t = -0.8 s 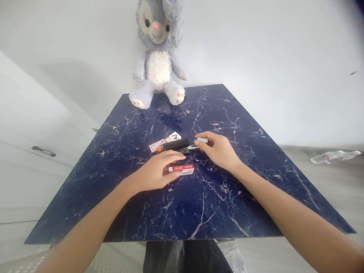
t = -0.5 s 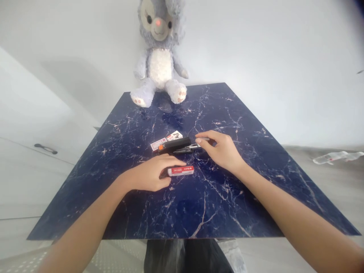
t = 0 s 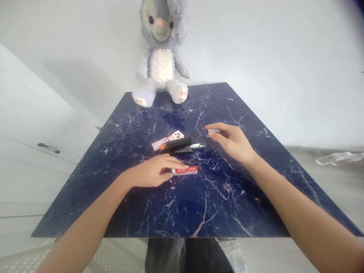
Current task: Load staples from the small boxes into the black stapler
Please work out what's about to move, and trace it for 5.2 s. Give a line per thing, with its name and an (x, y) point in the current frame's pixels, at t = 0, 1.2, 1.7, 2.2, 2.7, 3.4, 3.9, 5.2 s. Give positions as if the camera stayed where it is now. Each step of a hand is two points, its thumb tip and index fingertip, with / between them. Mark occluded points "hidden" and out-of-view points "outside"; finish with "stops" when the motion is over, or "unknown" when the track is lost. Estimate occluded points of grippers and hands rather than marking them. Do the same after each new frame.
black stapler with orange button: (176, 145) (178, 144) (179, 144) (179, 145) (178, 145) (175, 146) (176, 145) (189, 146)
silver strip of staples: (214, 131) (197, 146) (195, 146) (198, 143) (195, 146) (197, 145) hidden hidden
left hand: (173, 174)/(191, 168) (170, 151)/(173, 141) (170, 151)/(173, 141) (170, 151)/(173, 141) (169, 151)/(173, 141) (166, 154)/(169, 137) (169, 155)/(171, 139) (173, 168)/(180, 158)
right hand: (210, 134)/(205, 131) (197, 147)/(191, 145) (197, 146)/(191, 145) (199, 144)/(193, 142) (197, 146)/(191, 145) (209, 141)/(202, 134) (199, 155)/(191, 135) (186, 158)/(187, 128)

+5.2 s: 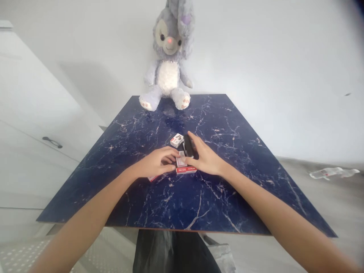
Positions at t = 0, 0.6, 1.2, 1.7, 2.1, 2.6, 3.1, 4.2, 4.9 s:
red and white staple box: (186, 170) (186, 170) (186, 170) (187, 169) (173, 155) (181, 155) (163, 152) (182, 155) (183, 157)
red and white staple box: (154, 177) (169, 166) (174, 152) (200, 160) stops
left hand: (173, 165)/(180, 157) (166, 173)/(171, 162) (177, 162)/(174, 151) (183, 170)/(184, 158) (176, 165)/(174, 158) (182, 164)/(178, 158) (167, 160)/(160, 150) (186, 167)/(182, 156) (184, 169)/(181, 142)
right hand: (185, 158)/(189, 132) (203, 138)/(203, 146) (197, 143)/(197, 151) (196, 143)/(192, 142) (196, 143)/(192, 139) (196, 144)/(191, 140) (196, 144)/(191, 141) stops

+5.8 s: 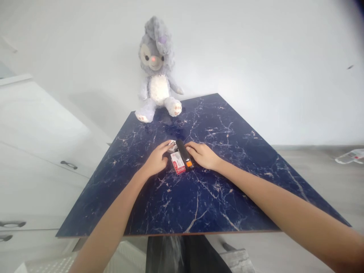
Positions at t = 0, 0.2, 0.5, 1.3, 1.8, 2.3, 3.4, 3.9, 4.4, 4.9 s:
black stapler with orange button: (185, 153) (185, 153) (185, 153) (184, 154) (192, 140) (233, 116) (214, 122) stops
red and white staple box: (178, 162) (178, 162) (178, 162) (177, 161) (186, 151) (226, 124) (208, 126) stops
red and white staple box: (180, 170) (180, 170) (180, 170) (181, 169) (189, 158) (226, 129) (208, 132) stops
red and white staple box: (181, 173) (181, 173) (181, 173) (177, 172) (189, 161) hidden (208, 135) stops
small white box with black picture: (172, 146) (172, 148) (172, 150) (171, 149) (182, 140) (225, 115) (200, 120) stops
left hand: (164, 158)/(175, 144) (164, 162)/(173, 146) (166, 165)/(169, 143) (179, 173)/(168, 142) (190, 163)/(184, 137) (227, 132)/(219, 113) (125, 122)/(135, 111) (99, 112)/(101, 99) (80, 106)/(82, 89) (75, 105)/(76, 92)
right hand: (188, 147)/(184, 148) (188, 148)/(184, 148) (188, 147)/(183, 147) (188, 146)/(183, 146) (191, 144)/(192, 138) (235, 116)/(236, 115) (151, 150)/(147, 141) (132, 154)/(128, 145) (127, 164)/(122, 151) (125, 166)/(118, 152)

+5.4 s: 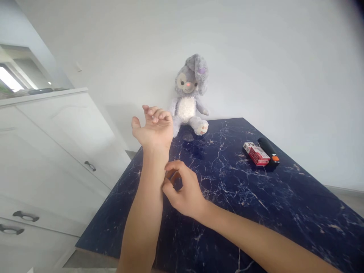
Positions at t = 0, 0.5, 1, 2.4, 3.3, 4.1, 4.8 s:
black stapler with orange button: (269, 152) (269, 152) (269, 152) (269, 152) (266, 149) (158, 158) (159, 160)
red and white staple box: (260, 155) (260, 155) (260, 155) (260, 155) (255, 157) (153, 159) (153, 160)
red and white staple box: (261, 162) (261, 162) (261, 162) (261, 162) (253, 162) hidden hidden
red and white staple box: (261, 165) (261, 165) (261, 165) (261, 165) (253, 165) hidden hidden
small white box with black picture: (249, 147) (249, 147) (249, 147) (249, 147) (244, 147) (158, 152) (162, 153)
left hand: (134, 117)/(146, 106) (135, 117)/(145, 108) (138, 118)/(144, 114) (142, 110)/(152, 95) (156, 162)/(154, 151) (151, 160)/(152, 156) (149, 149)/(151, 148)
right hand: (169, 182)/(165, 169) (169, 184)/(165, 178) (169, 188)/(164, 171) (173, 182)/(165, 169) (261, 154)/(261, 151) (167, 160)/(168, 147) (170, 161)/(169, 156)

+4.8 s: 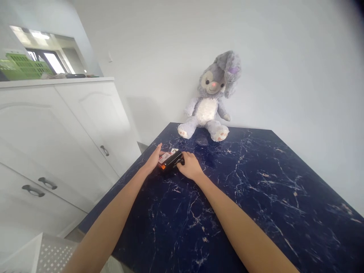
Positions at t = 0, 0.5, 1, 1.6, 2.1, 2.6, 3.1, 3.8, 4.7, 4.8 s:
black stapler with orange button: (172, 162) (169, 160) (163, 167) stops
red and white staple box: (164, 158) (165, 158) (161, 160) (161, 154) (170, 158) (162, 153) (163, 149) stops
silver strip of staples: hidden hidden hidden hidden hidden hidden hidden (180, 149) (173, 155) (173, 154)
left hand: (161, 145)/(163, 144) (166, 156)/(168, 150) (161, 160)/(161, 163) (163, 157)/(164, 152) (165, 155)/(168, 150) (159, 149)/(159, 147) (163, 151)/(160, 143) (160, 150)/(157, 146) (165, 151)/(163, 146) (165, 150)/(162, 146)
right hand: (180, 162)/(180, 157) (184, 153)/(179, 147) (185, 153)/(181, 153) (185, 149)/(181, 150) (172, 161)/(172, 152) (171, 161)/(171, 150) (175, 157)/(173, 154) (182, 153)/(180, 152) (174, 159)/(171, 157) (174, 159)/(172, 156)

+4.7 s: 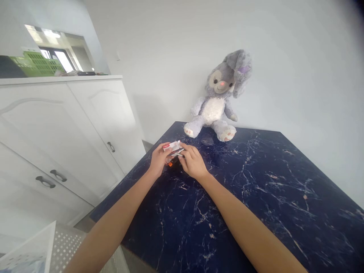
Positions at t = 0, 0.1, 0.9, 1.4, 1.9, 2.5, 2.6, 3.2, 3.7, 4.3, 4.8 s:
black stapler with orange button: (175, 162) (175, 162) (175, 162) (175, 162) (175, 162) (183, 159) (184, 159) (190, 159) (193, 159) (190, 159) (189, 160)
red and white staple box: (171, 146) (171, 146) (170, 148) (169, 148) (169, 153) (169, 160) (170, 159) (169, 159) stops
silver strip of staples: (180, 152) (181, 152) (176, 158) (174, 162) (188, 150) (194, 149) (194, 149) (201, 151) (201, 152) (205, 151) (208, 151)
right hand: (181, 157)/(179, 154) (182, 156)/(180, 154) (178, 161)/(176, 160) (176, 165)/(174, 163) (189, 152)/(188, 152) (199, 149)/(197, 153) (199, 149)/(197, 152) (200, 151)/(200, 149) (202, 151)/(201, 152) (207, 151)/(205, 152) (210, 151)/(209, 152)

